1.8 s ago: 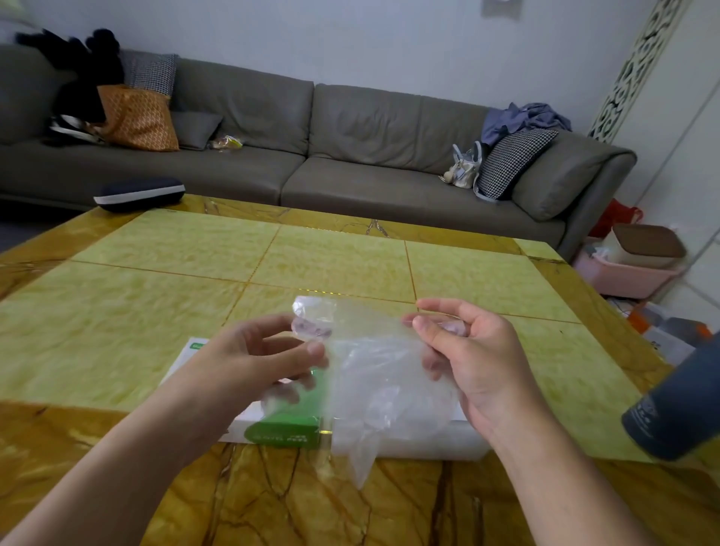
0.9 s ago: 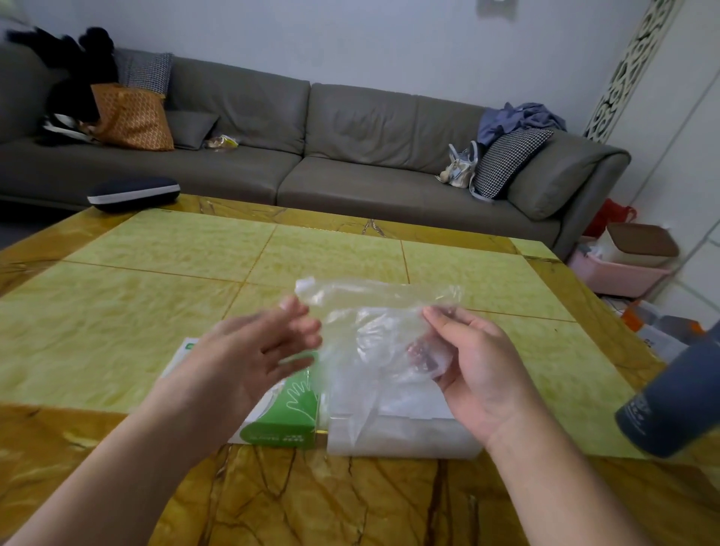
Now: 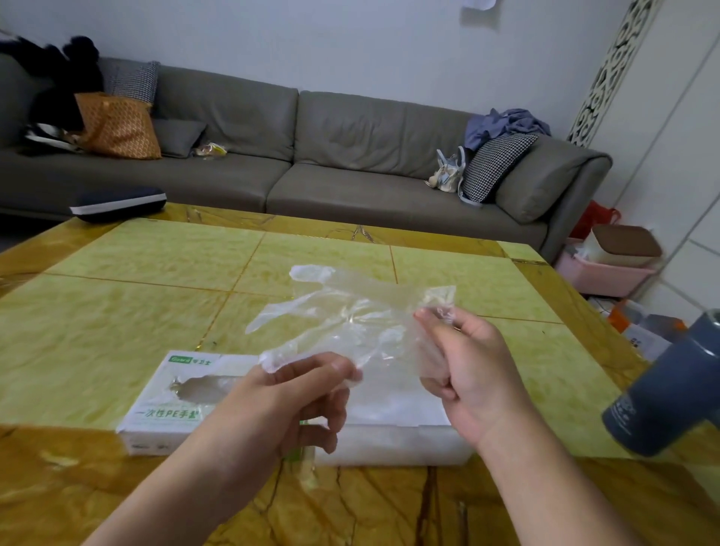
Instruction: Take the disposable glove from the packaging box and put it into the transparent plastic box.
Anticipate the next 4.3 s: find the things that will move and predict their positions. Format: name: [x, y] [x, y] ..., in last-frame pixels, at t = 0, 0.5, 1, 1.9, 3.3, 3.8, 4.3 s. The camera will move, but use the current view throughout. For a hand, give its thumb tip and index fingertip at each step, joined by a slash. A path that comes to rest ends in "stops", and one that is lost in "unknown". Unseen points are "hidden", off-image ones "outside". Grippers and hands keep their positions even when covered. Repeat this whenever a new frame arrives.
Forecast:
clear disposable glove: [360, 326] [398, 342] [421, 380] [423, 404] [372, 403] stops
left hand: [359, 372]/[361, 387] [336, 361]/[348, 387] [399, 370]/[404, 360] [397, 427]/[394, 396] [291, 340]/[297, 353] [224, 403]/[245, 410] [261, 379]/[236, 372]
right hand: [420, 313]/[415, 326] [440, 312]/[439, 312] [436, 348]/[448, 367] [422, 404]/[435, 409] [411, 374]/[395, 354] [278, 462]/[267, 421] [281, 450]/[261, 402]

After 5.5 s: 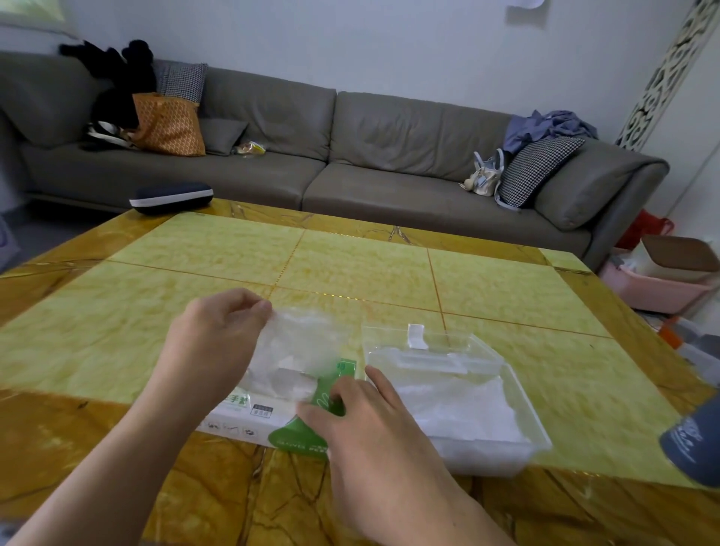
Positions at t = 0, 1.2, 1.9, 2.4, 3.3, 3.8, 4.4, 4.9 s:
clear disposable glove: [292, 343] [342, 329] [412, 355] [397, 360] [465, 400] [456, 411] [435, 420] [450, 417]
left hand: [270, 302]/[278, 317] [315, 363]/[304, 343] [340, 300]/[379, 324] [349, 337]/[354, 306] [447, 424]/[439, 388] [430, 429]/[424, 403] [403, 430]/[441, 390] [441, 418]/[433, 413]
right hand: [338, 454]/[296, 390] [390, 317]/[383, 323] [490, 322]/[476, 319] [470, 339]/[452, 344] [501, 367]/[506, 389] [484, 372]/[483, 353] [453, 452]/[443, 411] [451, 448]/[452, 427]

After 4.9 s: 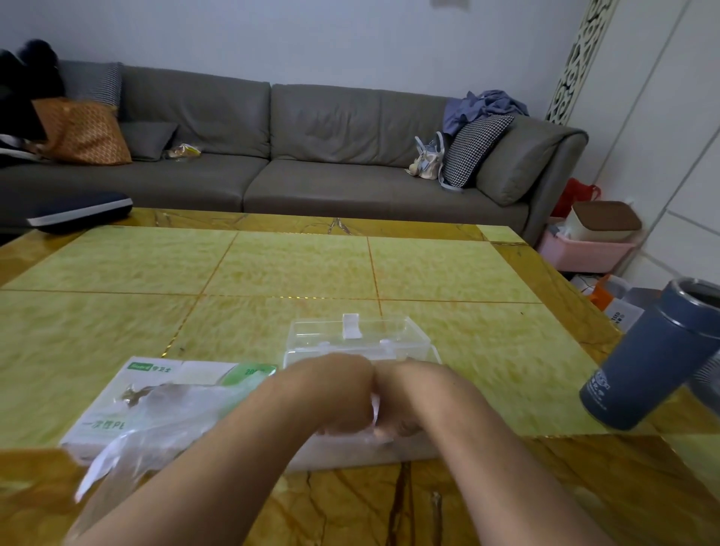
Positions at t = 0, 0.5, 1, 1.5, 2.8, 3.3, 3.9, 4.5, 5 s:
clear disposable glove: [375, 405] [373, 402] [339, 394] [339, 394] hidden hidden hidden hidden hidden
clear disposable glove: [158, 428] [158, 428] [158, 428] [55, 495] [260, 355] [287, 381] [330, 337] [389, 371] [396, 394]
left hand: [363, 408]/[355, 404] [355, 405]/[352, 368] [220, 419]/[228, 320] [106, 399]/[127, 396] [238, 355]/[253, 348] [244, 352]/[264, 339] [269, 358]/[279, 328] [362, 363]/[381, 344] [364, 422]/[377, 380]
right hand: [377, 436]/[381, 414] [376, 424]/[387, 377] [398, 366]/[387, 384] [376, 355]/[368, 375] [320, 303]/[322, 329] [364, 307]/[346, 334] [401, 314]/[393, 319] [419, 348]/[413, 359] [453, 360]/[450, 355]

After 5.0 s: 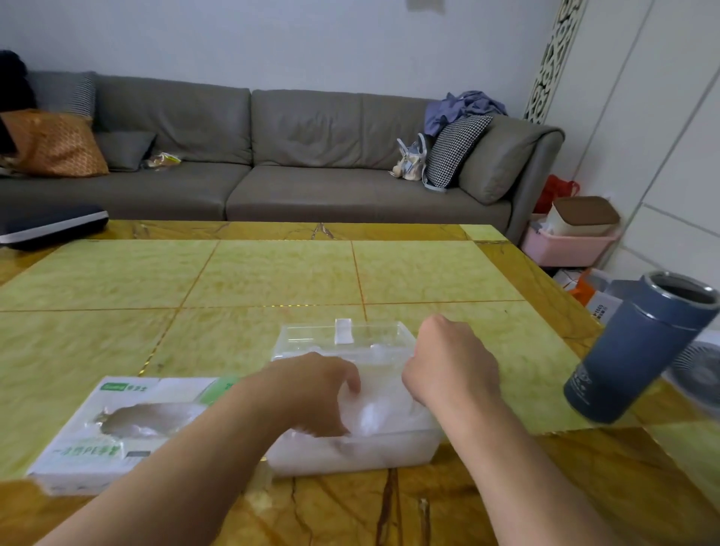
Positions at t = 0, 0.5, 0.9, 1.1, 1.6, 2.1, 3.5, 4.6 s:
clear disposable glove: [377, 403] [354, 412] [355, 411] [352, 411] [350, 416] [330, 416] stops
left hand: [348, 432]/[361, 388] [344, 425]/[360, 391] [329, 429]/[330, 413] [327, 428]/[331, 398] [314, 421]/[317, 417] [322, 384]/[336, 359] [135, 428]/[148, 447] [183, 382]/[167, 404]
right hand: [436, 364]/[432, 359] [380, 396]/[380, 390] [382, 428]/[380, 412] [378, 433]/[386, 418] [381, 430]/[382, 416] [385, 404]/[377, 389] [223, 481]/[190, 445] [229, 486]/[193, 444]

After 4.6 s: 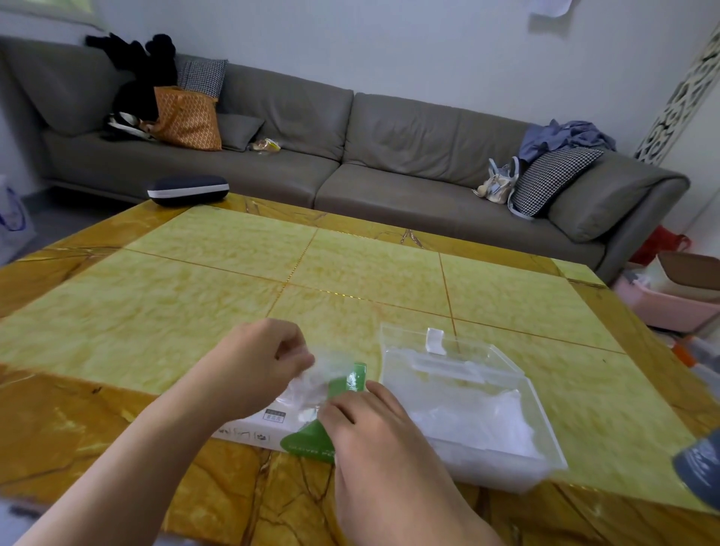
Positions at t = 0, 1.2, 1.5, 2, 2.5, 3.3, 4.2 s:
clear disposable glove: [313, 377] [464, 372] [413, 367] [405, 365] [459, 326] [546, 393] [513, 419]
left hand: [317, 351]/[303, 367] [432, 343]/[409, 324] [335, 314]/[353, 327] [336, 295]/[351, 315] [312, 255]/[334, 268] [482, 394]/[498, 382] [455, 432]/[438, 402]
right hand: [350, 456]/[319, 409] [428, 332]/[417, 363] [455, 332]/[446, 357] [461, 339]/[451, 348] [483, 313]/[484, 333] [502, 377]/[503, 397] [511, 380]/[511, 360]

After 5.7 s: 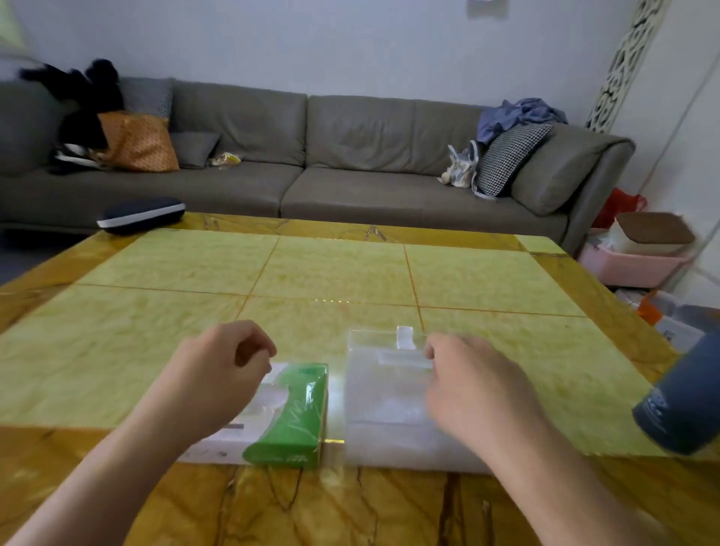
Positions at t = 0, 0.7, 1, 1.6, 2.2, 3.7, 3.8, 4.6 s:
clear disposable glove: hidden [260, 396] [242, 373] [253, 322] [369, 395] [445, 384] [444, 387] [434, 419]
left hand: [267, 351]/[277, 359] [243, 383]/[217, 412] [267, 373]/[249, 361] [244, 309]/[263, 331] [362, 395]/[370, 371] [415, 390]/[427, 395] [404, 394]/[420, 393] [426, 438]/[417, 409]
right hand: [450, 372]/[425, 354] [304, 466]/[264, 405] [303, 462]/[264, 400] [323, 388]/[298, 368] [386, 320]/[404, 352] [485, 357]/[501, 383] [484, 357]/[512, 376] [462, 367]/[455, 356]

